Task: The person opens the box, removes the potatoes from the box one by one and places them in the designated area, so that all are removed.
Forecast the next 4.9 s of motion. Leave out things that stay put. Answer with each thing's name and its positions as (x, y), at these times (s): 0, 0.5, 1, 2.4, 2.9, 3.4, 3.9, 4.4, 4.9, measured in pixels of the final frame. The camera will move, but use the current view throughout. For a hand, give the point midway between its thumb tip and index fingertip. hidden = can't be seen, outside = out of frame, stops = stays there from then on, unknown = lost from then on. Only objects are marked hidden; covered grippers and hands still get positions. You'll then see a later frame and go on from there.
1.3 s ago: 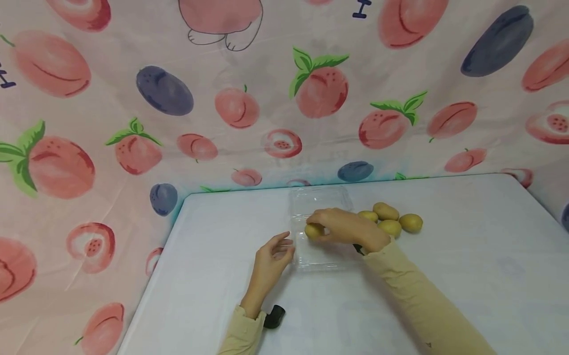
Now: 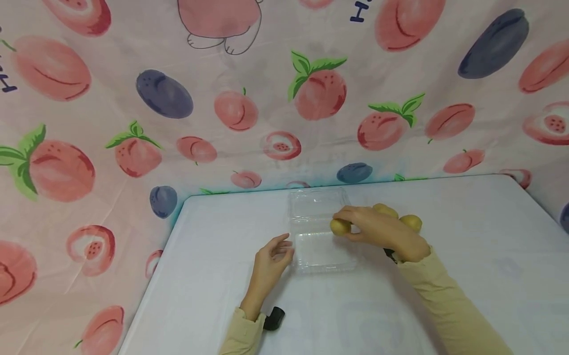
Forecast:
yellow potato: (340, 226) (352, 223) (363, 223) (389, 227) (399, 227) (405, 230) (410, 233) (410, 236) (409, 240)
right hand: (341, 230) (351, 227) (363, 228) (391, 228) (400, 230) (407, 232) (409, 234) (410, 237) (409, 242)

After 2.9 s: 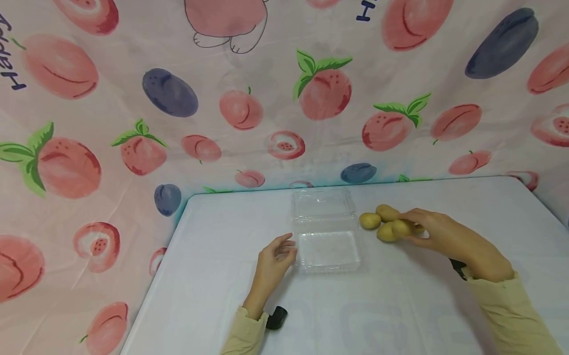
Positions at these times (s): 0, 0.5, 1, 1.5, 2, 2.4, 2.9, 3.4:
yellow potato: (403, 228) (409, 231) (414, 235) (414, 237) (413, 241) stops
right hand: (404, 231) (411, 233) (414, 235) (414, 239) (413, 243) (411, 245) (412, 244) (410, 239)

